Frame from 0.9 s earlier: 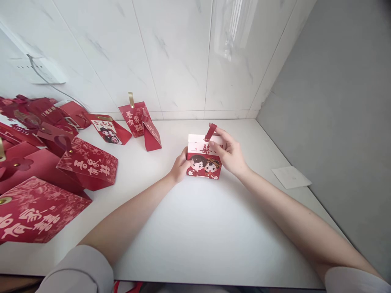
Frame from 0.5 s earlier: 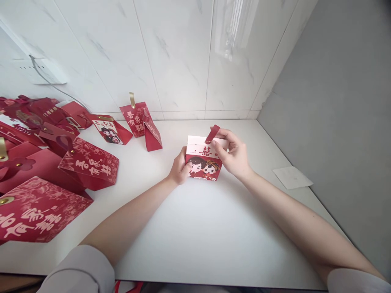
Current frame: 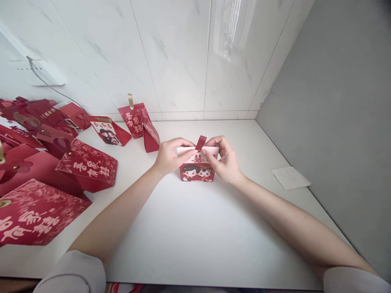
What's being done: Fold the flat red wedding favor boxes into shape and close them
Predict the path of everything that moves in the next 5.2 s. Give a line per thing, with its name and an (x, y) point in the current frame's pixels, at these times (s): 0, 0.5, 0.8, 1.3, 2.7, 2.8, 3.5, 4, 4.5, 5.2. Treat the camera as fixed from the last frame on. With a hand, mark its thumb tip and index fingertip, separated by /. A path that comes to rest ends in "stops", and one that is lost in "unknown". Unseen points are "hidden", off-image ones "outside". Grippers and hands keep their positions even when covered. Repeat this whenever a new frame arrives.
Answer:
left hand: (198, 152)/(194, 150) (191, 153)/(195, 152) (194, 154)/(195, 153) (196, 157)/(199, 153) (199, 154)/(197, 157) (199, 154)/(197, 157) (200, 156)/(201, 154) (200, 158)/(200, 158) (195, 153)/(196, 150) (195, 149)/(196, 146)
right hand: (204, 151)/(208, 147) (203, 153)/(207, 151) (203, 155)/(208, 152) (207, 152)/(206, 149) (202, 154)/(197, 142) (202, 154)/(197, 143) (207, 150)/(198, 145) (208, 148)/(204, 147) (198, 155)/(200, 154) (200, 154)/(201, 152)

